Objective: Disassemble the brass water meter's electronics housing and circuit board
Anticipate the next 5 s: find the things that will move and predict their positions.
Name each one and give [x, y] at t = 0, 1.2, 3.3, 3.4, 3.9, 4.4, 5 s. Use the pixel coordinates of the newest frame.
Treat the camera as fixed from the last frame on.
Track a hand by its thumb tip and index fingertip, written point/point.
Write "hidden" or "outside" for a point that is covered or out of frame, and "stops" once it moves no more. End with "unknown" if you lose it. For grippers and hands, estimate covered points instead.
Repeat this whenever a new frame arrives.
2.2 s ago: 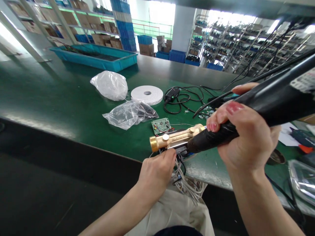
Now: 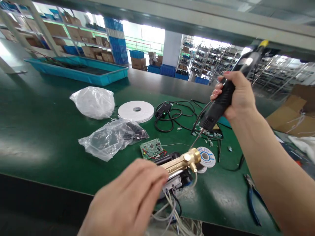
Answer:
black electric screwdriver: [230, 90] [179, 112] stops
blue-handled cutting pliers: [253, 195] hidden [254, 198] [252, 199] [268, 205] [193, 217] [178, 225]
left hand: [157, 165]/[163, 167] [165, 134]/[166, 137] [163, 227]/[170, 214] [163, 227]/[170, 216] outside/[163, 224] [152, 235]/[162, 223] [151, 235]/[160, 224]
right hand: [222, 73]/[221, 79] [177, 108]/[180, 106] [259, 217]/[267, 209] [263, 221]/[264, 209] outside/[250, 197] outside/[183, 199] [192, 228]/[178, 193]

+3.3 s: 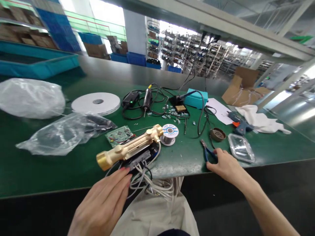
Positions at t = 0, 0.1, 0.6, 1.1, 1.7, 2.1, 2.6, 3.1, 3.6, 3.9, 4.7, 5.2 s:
brass water meter with black housing and cables: [134, 149] [134, 149] [137, 151] [138, 152] [136, 151] [136, 151] [138, 148] [139, 146] [145, 147] [144, 147] [138, 153] [141, 153]
blue-handled cutting pliers: [208, 153] [207, 154] [212, 150] [163, 168] [156, 172] [159, 174] [162, 172] [181, 162] [205, 157] [194, 156] [205, 150] [205, 150]
left hand: [128, 188]/[134, 177] [127, 188]/[132, 178] [117, 196]/[126, 186] [117, 197]/[125, 186] [115, 196]/[123, 187] [115, 195]/[122, 186] [120, 175]/[129, 163] [129, 170]/[135, 162] [148, 149]/[147, 150] [150, 149]/[150, 149] [145, 145]/[149, 143] [150, 144]/[151, 138]
right hand: [208, 162]/[214, 156] [211, 164]/[212, 157] [213, 168]/[199, 150] [159, 184]/[144, 164] [151, 179]/[137, 160] [150, 184]/[143, 162] [153, 182]/[149, 161] [178, 176]/[175, 155] [206, 167]/[204, 151] [198, 168]/[194, 152] [143, 153]/[146, 152] [155, 155]/[157, 156]

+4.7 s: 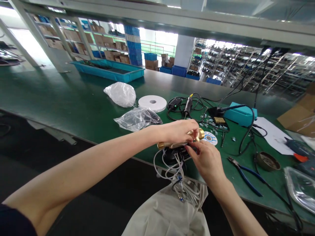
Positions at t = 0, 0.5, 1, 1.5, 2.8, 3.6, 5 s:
brass water meter with black housing and cables: [179, 146] [180, 147] [179, 146] [179, 146] [186, 134] [172, 141] [173, 139]
small black plastic cable clamp: hidden hidden [199, 124] [160, 105] stops
green circuit board: [164, 129] [164, 129] [164, 129] [164, 129] [155, 131] [170, 119] [170, 117]
left hand: [192, 140]/[196, 139] [195, 140]/[195, 136] [154, 116]/[158, 117] [135, 134]/[139, 135] [160, 140]/[164, 150] [160, 137]/[155, 144] [174, 146]/[173, 120]
right hand: [187, 146]/[188, 147] [198, 150]/[198, 153] [202, 119]/[200, 125] [157, 95]/[158, 100] [190, 133]/[191, 132] [191, 150]/[187, 151] [175, 127]/[174, 136]

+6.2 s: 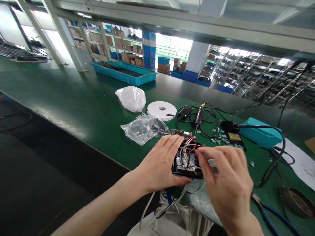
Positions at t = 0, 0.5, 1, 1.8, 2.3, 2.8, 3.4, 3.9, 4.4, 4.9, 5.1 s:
brass water meter with black housing and cables: [186, 161] [181, 161] [182, 160] [189, 163] [190, 169] [187, 168] [188, 169] [189, 171] [190, 171] [192, 174] [192, 176]
left hand: [189, 180]/[188, 141] [187, 182]/[185, 141] [190, 177]/[185, 144] [193, 184]/[186, 144] [191, 161]/[184, 162] [190, 153]/[184, 156] [190, 153]/[184, 156] [190, 154]/[184, 157] [191, 154]/[185, 158] [193, 156]/[187, 160] [193, 157]/[187, 160]
right hand: [202, 153]/[202, 148] [183, 155]/[182, 161] [185, 155]/[185, 167] [218, 144]/[205, 148] [250, 182]/[252, 169] [191, 185]/[190, 184] [191, 190]/[192, 197] [193, 201]/[194, 205] [201, 202]/[205, 216] [201, 200]/[200, 205] [202, 198]/[197, 196]

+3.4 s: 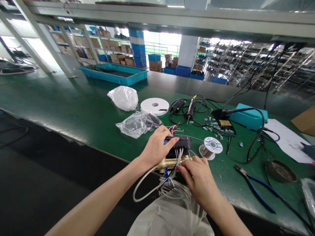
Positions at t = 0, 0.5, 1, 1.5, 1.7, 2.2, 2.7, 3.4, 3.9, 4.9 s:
brass water meter with black housing and cables: [176, 152] [177, 153] [178, 154] [181, 156] [181, 157] [180, 158] [181, 156] [178, 151] stops
right hand: [180, 169]/[182, 175] [183, 178]/[184, 181] [188, 177]/[192, 187] [190, 177]/[190, 181] [192, 175]/[188, 175] [188, 176]/[188, 183] [195, 187]/[191, 176] [190, 190]/[192, 204] [201, 186]/[201, 176] [203, 185]/[199, 174]

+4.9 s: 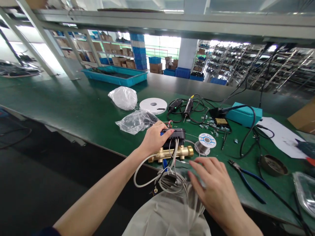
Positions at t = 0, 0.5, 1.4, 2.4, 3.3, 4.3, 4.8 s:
brass water meter with black housing and cables: [172, 144] [172, 144] [174, 164] [253, 190] [241, 196] [269, 202] [241, 194]
green circuit board: hidden hidden hidden [202, 153] [198, 151] [208, 146] [203, 153]
left hand: [172, 130]/[168, 134] [173, 130]/[168, 134] [184, 179]/[175, 159] [211, 170]/[201, 139] [192, 152]/[194, 151] [201, 150]/[200, 148] [198, 150]/[196, 151]
right hand: [193, 174]/[190, 164] [208, 164]/[208, 166] [204, 192]/[200, 191] [252, 211]/[244, 198] [237, 215]/[238, 210] [244, 215]/[246, 209] [237, 211]/[237, 208]

